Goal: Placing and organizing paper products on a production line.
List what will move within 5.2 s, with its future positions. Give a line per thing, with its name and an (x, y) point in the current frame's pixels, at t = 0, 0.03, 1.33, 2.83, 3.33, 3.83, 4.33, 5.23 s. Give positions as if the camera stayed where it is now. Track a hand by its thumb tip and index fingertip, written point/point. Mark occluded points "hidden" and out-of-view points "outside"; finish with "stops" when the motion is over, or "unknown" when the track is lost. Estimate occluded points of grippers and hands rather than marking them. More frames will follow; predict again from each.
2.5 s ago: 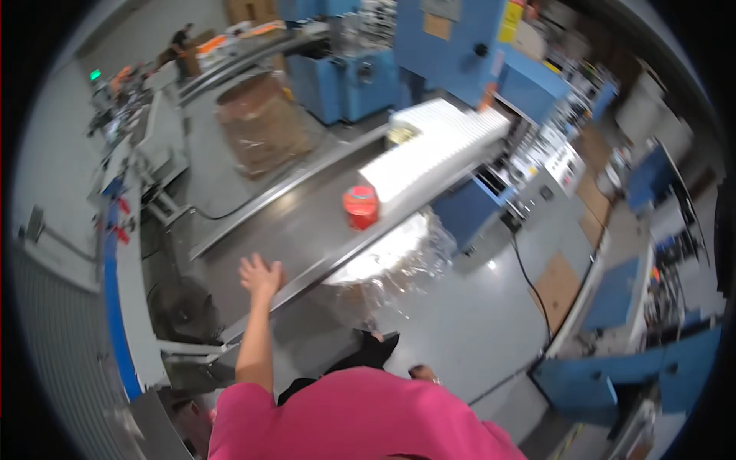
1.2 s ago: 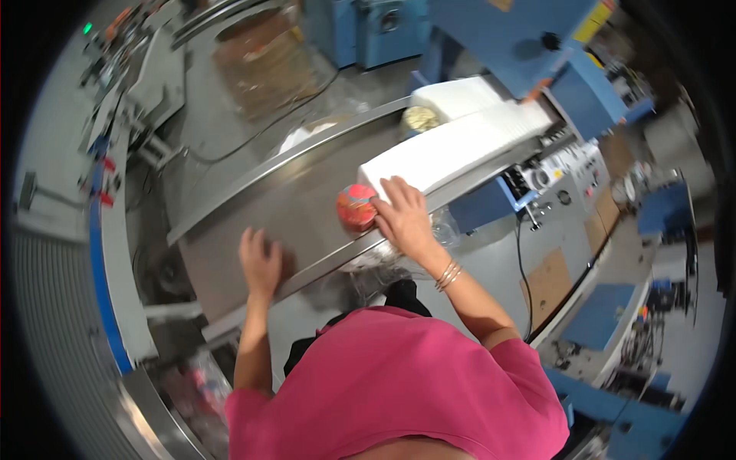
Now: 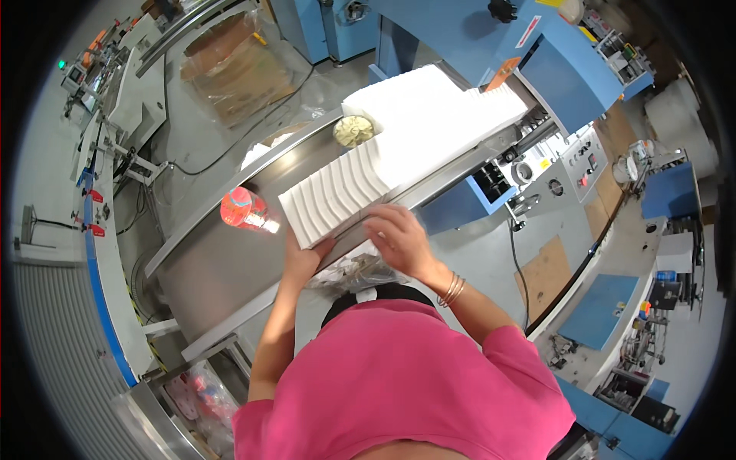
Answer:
red can: (244, 209) (244, 209) (244, 209) (244, 209) (244, 209) (244, 209) (244, 209) (225, 201)
long row of white folded napkins: (374, 175) (375, 176) (378, 161) (409, 155) (377, 166) (356, 176) (241, 254) (260, 232)
left hand: (333, 240)/(314, 212) (334, 241)/(314, 213) (301, 237)/(281, 224) (282, 233)/(277, 215) (296, 217)/(288, 211) (314, 211)/(288, 200) (219, 295)/(205, 281) (230, 279)/(212, 268)
right hand: (373, 232)/(370, 223) (382, 225)/(380, 216) (354, 145)/(352, 135) (468, 147)/(472, 136) (450, 133)/(463, 135) (433, 151)/(446, 135) (315, 226)/(329, 182) (231, 214)/(228, 186)

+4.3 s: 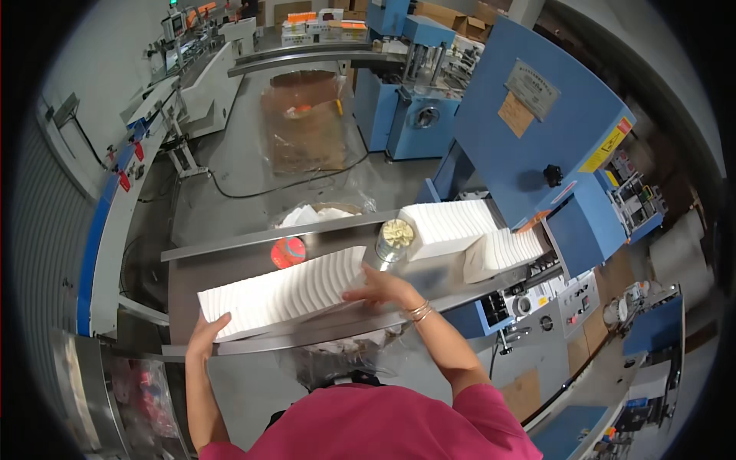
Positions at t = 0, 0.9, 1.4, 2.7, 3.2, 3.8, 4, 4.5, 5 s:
red can: (289, 253) (273, 241) (425, 273) (453, 263) (453, 263) (453, 263) hidden hidden hidden
long row of white folded napkins: (285, 294) (310, 282) (311, 280) (271, 297) (262, 301) (213, 281) (138, 294) (94, 398) (97, 409)
left hand: (228, 317)/(216, 298) (248, 309)/(230, 290) (242, 305)/(224, 285) (209, 303)/(202, 293) (197, 301)/(198, 296) (168, 298)/(172, 293) (114, 329)/(117, 313) (99, 431)/(109, 430) (100, 417)/(117, 418)
right hand: (347, 298)/(364, 266) (272, 254)/(279, 230) (416, 260)/(440, 246) (342, 275)/(361, 275) (331, 282)/(345, 270) (274, 274)/(283, 249) (181, 273)/(188, 241) (82, 358)/(83, 354) (78, 400)/(71, 390)

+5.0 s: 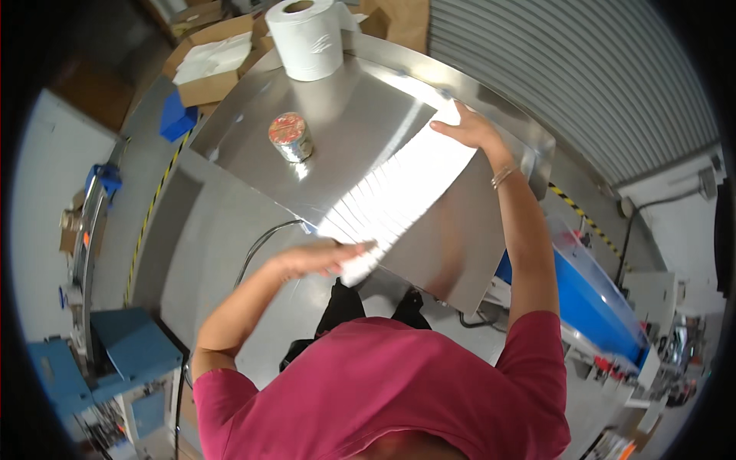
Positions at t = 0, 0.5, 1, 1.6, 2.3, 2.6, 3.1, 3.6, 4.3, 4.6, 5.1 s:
long row of white folded napkins: (397, 193) (397, 220) (390, 199) (417, 209) (409, 202) (407, 204) (402, 195) (401, 193) (391, 191) (394, 190) (387, 186)
small bundle of white napkins: hidden hidden hidden (593, 294) (561, 284) (555, 273) (647, 328) (647, 328) (647, 328) (647, 328) hidden
small bundle of white napkins: hidden hidden hidden hidden hidden hidden (598, 281) (546, 268) (648, 319) stops
small bundle of white napkins: hidden hidden hidden hidden hidden hidden hidden hidden (565, 265) (553, 270) (647, 304)
left hand: (365, 245)/(364, 248) (474, 282)/(470, 279) (463, 265)/(464, 260) (461, 267)/(472, 246) (463, 266)/(462, 256) (454, 255)/(465, 240) (452, 256)/(466, 247) (457, 247)/(461, 232) (451, 246)/(452, 235) stops
right hand: (432, 128)/(455, 102) (318, 182)/(313, 147) (494, 235)/(488, 203) (475, 261)/(483, 228) (491, 261)/(494, 248) (555, 265)/(561, 268) (480, 255)/(483, 234) (521, 253)/(520, 254) (481, 252)/(482, 242) (551, 265)/(560, 266) (467, 243)/(470, 223)

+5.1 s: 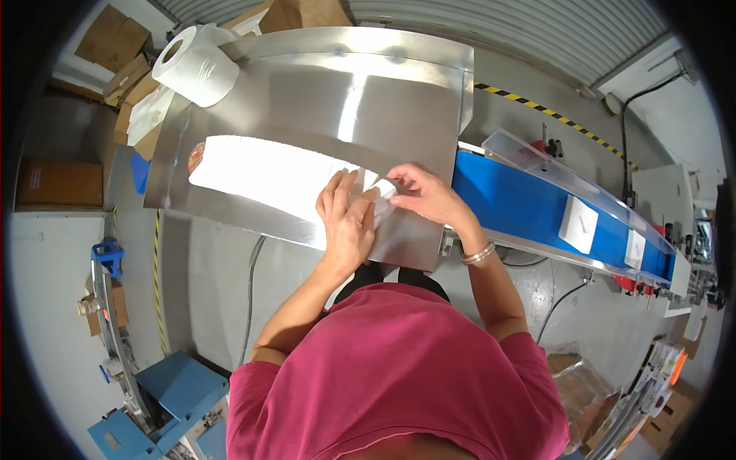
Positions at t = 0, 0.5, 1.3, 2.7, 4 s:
long row of white folded napkins: (282, 175) (287, 175) (276, 175) (274, 174) (267, 171)
small bundle of white napkins: (384, 197) (490, 192) (563, 215) (563, 215) hidden
small bundle of white napkins: hidden hidden (401, 196) (616, 238) (616, 238)
left hand: (367, 207)/(372, 191) (354, 202)/(354, 181) (346, 199)/(343, 182) (339, 199)/(344, 182) (316, 188)/(315, 168)
right hand: (396, 198)/(394, 175) (507, 187)/(511, 186) (419, 194)/(421, 185) (398, 191)/(396, 164) (436, 177)/(439, 175)

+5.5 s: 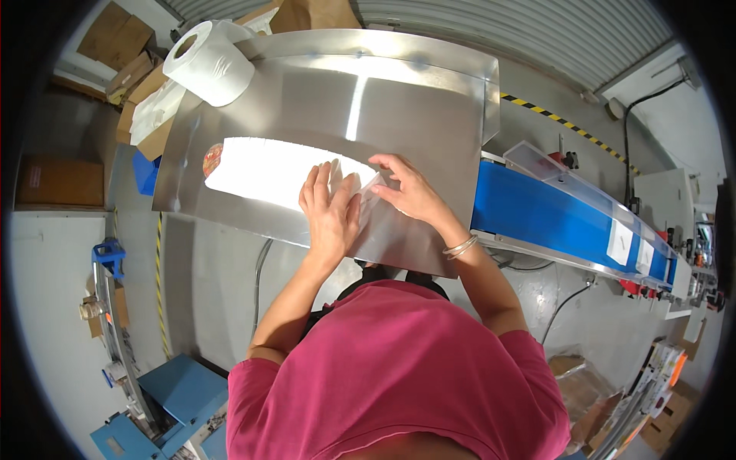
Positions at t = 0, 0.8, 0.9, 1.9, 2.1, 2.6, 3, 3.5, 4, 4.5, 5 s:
long row of white folded napkins: (287, 172) (286, 178) (286, 177) (280, 173) (282, 172) (276, 170) (273, 169) (276, 170) (268, 169) (271, 171) (266, 166)
small bundle of white napkins: (370, 191) (438, 203) (455, 201) (590, 231) (590, 231) (590, 231) (590, 231) (590, 231) hidden hidden hidden
small bundle of white napkins: hidden hidden hidden (483, 191) (524, 203) (605, 230) (605, 230) (605, 230) (605, 230) (605, 230) hidden
small bundle of white napkins: hidden hidden hidden hidden hidden hidden (310, 170) (498, 190) (552, 204) stops
small bundle of white napkins: hidden hidden hidden hidden hidden hidden hidden hidden (280, 162) (484, 189) (612, 241)
left hand: (355, 198)/(351, 176) (328, 192)/(326, 173) (330, 192)/(329, 172) (323, 189)/(327, 173) (329, 191)/(333, 175) (328, 193)/(332, 176) (335, 191)/(331, 180) (317, 186)/(319, 169) (323, 191)/(325, 176) (306, 186)/(307, 168) (316, 188)/(318, 172)
right hand: (377, 187)/(375, 155) (451, 187)/(456, 181) (473, 188)/(472, 183) (509, 186)/(512, 188) (501, 182)/(519, 168) (363, 177)/(362, 152) (362, 186)/(355, 163) (515, 191)/(529, 188) (352, 184)/(345, 160) (506, 185)/(512, 189) (340, 182)/(336, 156)

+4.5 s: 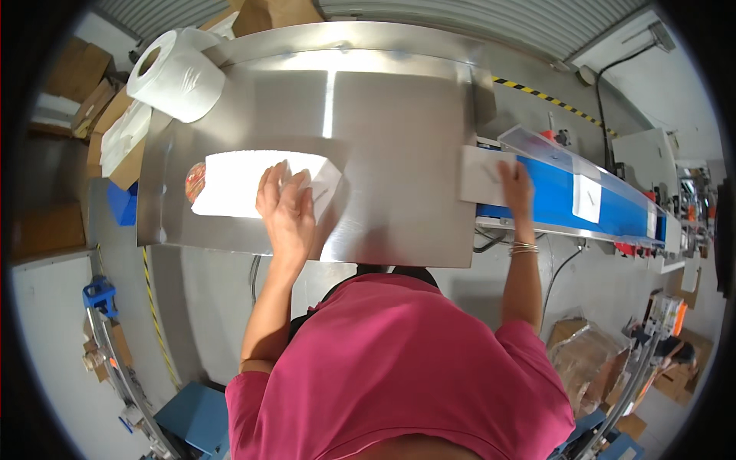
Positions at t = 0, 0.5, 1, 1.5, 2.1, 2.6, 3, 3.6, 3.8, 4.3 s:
long row of white folded napkins: (265, 184) (259, 180) (257, 183) (253, 180) (256, 181) (249, 180) stops
small bundle of white napkins: (486, 176) (630, 225) (630, 225) (630, 225) (630, 225) (630, 225) hidden hidden hidden hidden
small bundle of white napkins: hidden (335, 184) (496, 172) (614, 221) (614, 221) (614, 221) (614, 221) (614, 221) hidden hidden
small bundle of white napkins: hidden hidden hidden (312, 189) (509, 183) (631, 233) stops
small bundle of white napkins: hidden hidden hidden hidden hidden (313, 205) (491, 174) (579, 205) stops
small bundle of white napkins: hidden hidden hidden hidden hidden hidden hidden (304, 186) (355, 182) (530, 183)
left hand: (304, 195)/(303, 176) (315, 196)/(316, 178) (295, 191)/(294, 171) (311, 191)/(303, 178) (291, 193)/(292, 174) (293, 188)/(283, 175) (274, 186)/(272, 167) (290, 186)/(284, 178) (267, 180)/(256, 163) (268, 189)/(268, 171)
right hand: (501, 167)/(506, 170) (338, 186)/(330, 159) (514, 169)/(527, 164) (332, 185)/(323, 161) (505, 159)/(528, 144) (331, 184)/(327, 164) (502, 165)/(514, 156) (315, 182)/(311, 164) (369, 166)/(372, 159) (466, 151)/(484, 129)

